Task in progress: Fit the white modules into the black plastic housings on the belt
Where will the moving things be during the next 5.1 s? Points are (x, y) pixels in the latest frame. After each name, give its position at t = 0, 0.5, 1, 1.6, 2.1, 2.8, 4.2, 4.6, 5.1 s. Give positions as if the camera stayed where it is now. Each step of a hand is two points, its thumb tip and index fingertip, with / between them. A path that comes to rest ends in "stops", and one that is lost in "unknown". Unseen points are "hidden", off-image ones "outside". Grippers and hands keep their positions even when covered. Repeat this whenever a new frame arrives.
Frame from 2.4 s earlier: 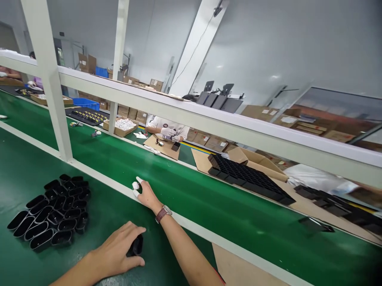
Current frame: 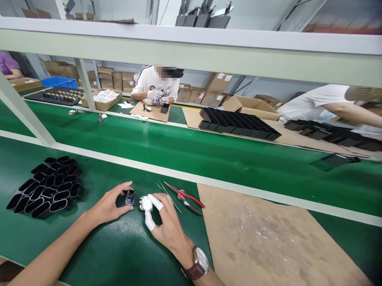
black plastic housing: (130, 197) (134, 204) (134, 204) (135, 209) (137, 207) (134, 208) (133, 212) stops
white module: (146, 204) (144, 205) (144, 204) (141, 205) (138, 205) (139, 204) (127, 214) (139, 208) (141, 207)
metal tweezers: (169, 197) (169, 197) (169, 197) (169, 197) (169, 197) (159, 196) hidden (151, 207) (152, 206)
left hand: (130, 206)/(131, 182) (135, 209)/(138, 186) (134, 209)/(140, 189) (136, 215)/(141, 192) (136, 215)/(141, 191) (138, 213)/(143, 200) (140, 225)/(143, 200) (141, 218)/(142, 208) (142, 218)/(142, 208)
right hand: (151, 208)/(147, 195) (150, 213)/(149, 196) (149, 213)/(147, 193) (142, 218)/(142, 212) (161, 199)/(160, 189) (165, 201)/(160, 196) unknown

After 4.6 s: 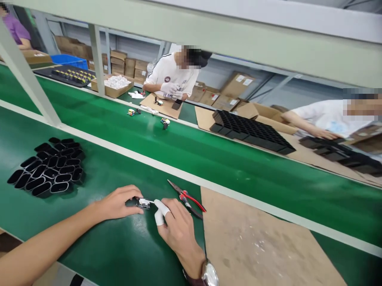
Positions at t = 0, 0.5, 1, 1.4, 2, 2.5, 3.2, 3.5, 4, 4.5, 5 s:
white module: (144, 203) (147, 200) (146, 201) (145, 201) (147, 201) (147, 202) (141, 197) (142, 199) (147, 200) (149, 195) (149, 195)
metal tweezers: (155, 203) (156, 201) (155, 201) (152, 202) (153, 202) (162, 196) (164, 198) (164, 198) (160, 195) (159, 200) (156, 204)
right hand: (163, 207)/(154, 202) (164, 209)/(155, 204) (164, 207)/(155, 205) (160, 210)/(152, 210) (162, 209)/(153, 206) (171, 201)/(163, 196) (150, 211)/(142, 201) (150, 212)/(141, 203) (172, 201)/(163, 195) (168, 205)/(161, 202) (165, 208)/(160, 212)

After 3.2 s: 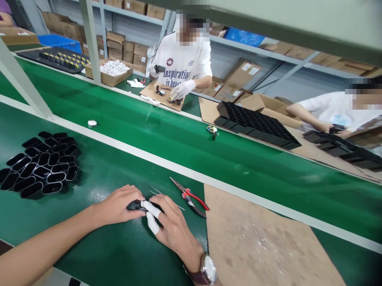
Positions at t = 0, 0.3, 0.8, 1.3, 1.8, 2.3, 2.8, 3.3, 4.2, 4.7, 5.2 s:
black plastic housing: (135, 206) (136, 207) (142, 209) (145, 208) (145, 207) (147, 205) (147, 206) (148, 208) (173, 224) (178, 149) (211, 165)
white module: (144, 205) (144, 207) (151, 208) (154, 205) (153, 205) (153, 202) (153, 202) (159, 205) (173, 167) (180, 147) (214, 162)
metal tweezers: (167, 199) (167, 199) (162, 194) (162, 202) (160, 207) (158, 207) (159, 205) (169, 194) (172, 187) (183, 197) (183, 197)
white module: (93, 123) (93, 123) (93, 123) (93, 123) (93, 123) (93, 123) (93, 123) (93, 123) (93, 123) (93, 123) (227, 170)
left hand: (145, 211)/(145, 203) (144, 211)/(144, 204) (144, 211)/(142, 203) (144, 206)/(143, 199) (144, 206)/(145, 199) (142, 203)/(145, 198) (141, 202)/(145, 197) (142, 205)/(148, 197) (137, 184)/(133, 185) (145, 137)/(143, 131) (192, 161)/(198, 153)
right hand: (152, 213)/(143, 203) (152, 214)/(142, 205) (175, 201)/(166, 195) (172, 208)/(164, 204) (169, 211)/(163, 215) (171, 216)/(165, 225) (171, 213)/(165, 219) (177, 202)/(169, 195) (175, 198)/(166, 187) (162, 202)/(160, 195) (161, 201)/(161, 195)

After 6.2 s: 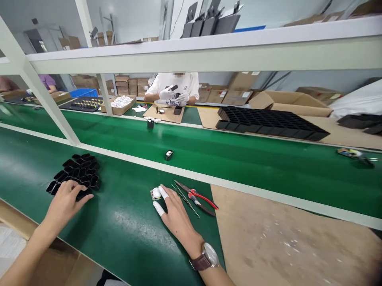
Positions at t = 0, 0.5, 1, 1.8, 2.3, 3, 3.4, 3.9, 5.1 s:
white module: (156, 193) (158, 199) (163, 201) hidden hidden (159, 206) (158, 206) (158, 206) (155, 207)
black plastic housing: (81, 193) (135, 198) (145, 192) (140, 192) (142, 196) (146, 199) stops
left hand: (91, 194)/(86, 189) (141, 199)/(138, 199) (147, 204)/(151, 184) (147, 209)/(150, 186) (151, 208)/(150, 188) (149, 204)/(154, 191) (150, 204)/(155, 192) (150, 204)/(155, 192) (153, 209)/(154, 194)

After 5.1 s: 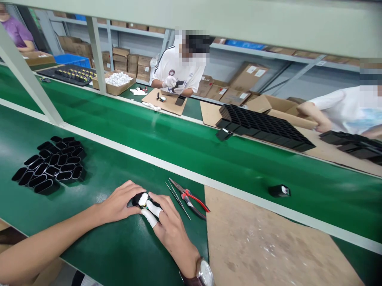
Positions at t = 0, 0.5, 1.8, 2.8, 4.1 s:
metal tweezers: (178, 200) (178, 200) (178, 200) (155, 202) (158, 204)
left hand: (144, 209)/(147, 193) (142, 210)/(150, 201) (140, 210)/(149, 205) (141, 209)/(142, 202) (142, 210)/(144, 202)
right hand: (150, 212)/(145, 208) (146, 211)/(145, 197) (148, 211)/(144, 207) (165, 206)/(156, 200) (168, 209)/(161, 209)

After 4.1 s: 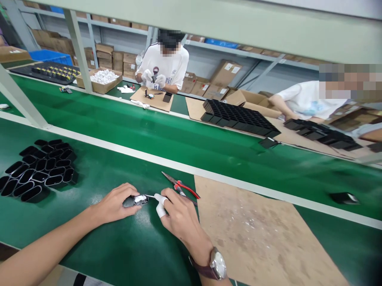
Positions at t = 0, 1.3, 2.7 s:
metal tweezers: (153, 197) (148, 204) (149, 203)
right hand: (163, 200)/(156, 201) (162, 210)/(157, 219) (161, 207)/(158, 218)

